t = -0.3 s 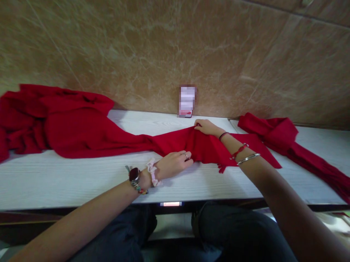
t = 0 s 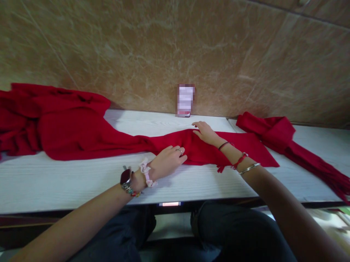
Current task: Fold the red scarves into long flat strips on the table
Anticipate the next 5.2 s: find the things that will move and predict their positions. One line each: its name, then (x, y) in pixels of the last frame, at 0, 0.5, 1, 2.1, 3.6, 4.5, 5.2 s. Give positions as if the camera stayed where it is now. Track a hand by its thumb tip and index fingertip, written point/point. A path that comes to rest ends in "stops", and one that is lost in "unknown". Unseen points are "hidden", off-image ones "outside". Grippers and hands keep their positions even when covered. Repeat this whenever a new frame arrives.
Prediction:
left hand: (180, 159)/(182, 159) (180, 161)/(185, 160) (142, 146)/(147, 136) (158, 151)/(159, 140) (169, 152)/(174, 150) (172, 156)/(176, 154) (173, 159)/(178, 159)
right hand: (194, 131)/(192, 126) (208, 149)/(204, 140) (212, 151)/(207, 144) (199, 156)/(184, 150) (199, 152)/(195, 149) (200, 156)/(198, 158) (201, 160)/(195, 163)

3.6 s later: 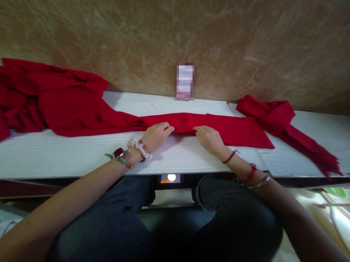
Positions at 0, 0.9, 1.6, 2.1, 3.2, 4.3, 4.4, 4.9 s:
left hand: (168, 132)/(172, 131) (170, 136)/(174, 135) (172, 139)/(176, 139) (172, 141)/(176, 140) (164, 136)/(167, 136) (170, 138)/(177, 137) (171, 139)/(176, 139) (173, 142)/(176, 142)
right hand: (197, 133)/(193, 131) (197, 137)/(195, 139) (198, 140)/(193, 143) (173, 114)/(171, 114) (176, 116)/(175, 116) (190, 115)/(188, 114) (190, 115)/(188, 112) (187, 118)/(186, 112)

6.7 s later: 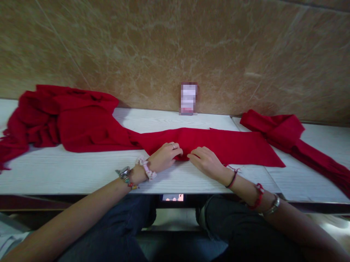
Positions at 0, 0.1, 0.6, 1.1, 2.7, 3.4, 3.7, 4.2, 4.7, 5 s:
long red scarf: (160, 138) (160, 138) (160, 138) (162, 144) (165, 144) (162, 143) (163, 148) (162, 138) stops
right hand: (191, 158)/(190, 159) (191, 157)/(192, 160) (191, 157)/(189, 158) (190, 159)/(187, 159) (192, 160)/(189, 162) (191, 159)/(186, 159) (186, 159)/(181, 157) (216, 143)/(214, 133) (213, 146)/(210, 136) (206, 163)/(197, 157)

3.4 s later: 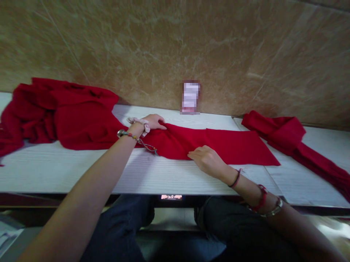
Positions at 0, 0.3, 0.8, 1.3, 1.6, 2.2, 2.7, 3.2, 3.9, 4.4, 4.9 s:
right hand: (191, 159)/(187, 159) (187, 159)/(181, 157) (217, 143)/(215, 134) (214, 146)/(212, 136) (207, 163)/(198, 157) (212, 155)/(210, 159) (212, 160)/(211, 162) (213, 157)/(209, 157) (173, 129)/(174, 130) (182, 129)/(181, 129) (184, 129)/(182, 128)

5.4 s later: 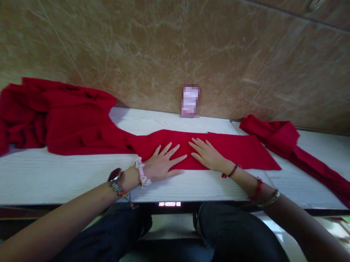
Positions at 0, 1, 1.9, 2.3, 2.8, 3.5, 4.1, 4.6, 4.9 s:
left hand: (182, 171)/(186, 156) (185, 164)/(186, 164) (172, 168)/(186, 171) (168, 125)/(167, 125) (171, 135)/(172, 133) (159, 152)/(162, 136) (138, 144)/(150, 144) (120, 138)/(126, 122) (104, 143)/(121, 133)
right hand: (192, 154)/(188, 143) (204, 166)/(202, 169) (198, 165)/(194, 166) (175, 173)/(174, 165) (172, 167)/(170, 167) (174, 164)/(168, 162) (176, 157)/(171, 155) (174, 157)/(170, 156) (201, 141)/(198, 131)

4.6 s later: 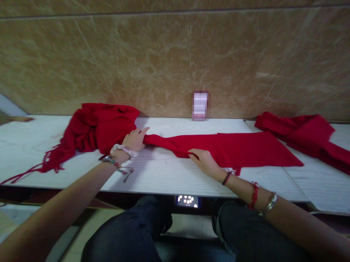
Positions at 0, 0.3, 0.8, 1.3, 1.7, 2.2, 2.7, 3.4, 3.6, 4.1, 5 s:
long red scarf: (173, 144) (173, 146) (173, 145) (172, 157) (170, 157) (173, 158) (174, 154) (173, 155) (174, 156) (175, 154) (174, 152)
left hand: (144, 142)/(148, 129) (133, 146)/(144, 138) (98, 128)/(107, 122) (89, 143)/(101, 144) (155, 147)/(163, 144) (144, 169)/(150, 168) (138, 159)/(152, 153) unknown
right hand: (189, 156)/(185, 156) (212, 141)/(209, 132) (238, 147)/(235, 139) (247, 146)/(244, 141) (206, 164)/(198, 154) (215, 169)/(206, 163) (214, 173)/(203, 164) (211, 171)/(200, 164) (204, 177)/(194, 168) (208, 154)/(205, 142) (249, 143)/(246, 137)

